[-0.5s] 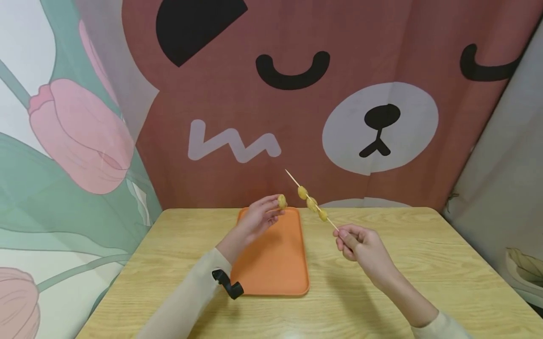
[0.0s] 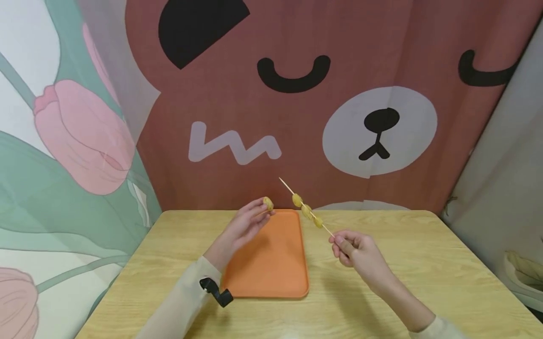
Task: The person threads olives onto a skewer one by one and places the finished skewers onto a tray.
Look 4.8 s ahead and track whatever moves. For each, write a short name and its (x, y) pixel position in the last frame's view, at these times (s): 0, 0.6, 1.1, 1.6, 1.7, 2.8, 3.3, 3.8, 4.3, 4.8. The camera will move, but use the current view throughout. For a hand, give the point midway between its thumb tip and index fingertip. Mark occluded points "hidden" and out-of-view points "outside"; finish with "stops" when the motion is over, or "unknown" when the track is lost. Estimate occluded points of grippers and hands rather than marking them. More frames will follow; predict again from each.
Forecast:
wooden skewer with olives: (308, 211) (289, 231) (290, 231) (290, 232) (291, 232) (289, 235) (287, 236) (287, 239) (282, 241) (276, 241)
green olive: (268, 203) (252, 198) (255, 198) (254, 199) (254, 199) (258, 205) (260, 210) (263, 217) (262, 215) (264, 209)
left hand: (270, 203) (255, 199) (256, 200) (255, 200) (255, 200) (259, 208) (261, 212) (265, 220) (265, 218) (254, 209)
right hand: (335, 241) (322, 256) (321, 257) (321, 258) (321, 258) (318, 261) (317, 262) (316, 264) (307, 269) (283, 266)

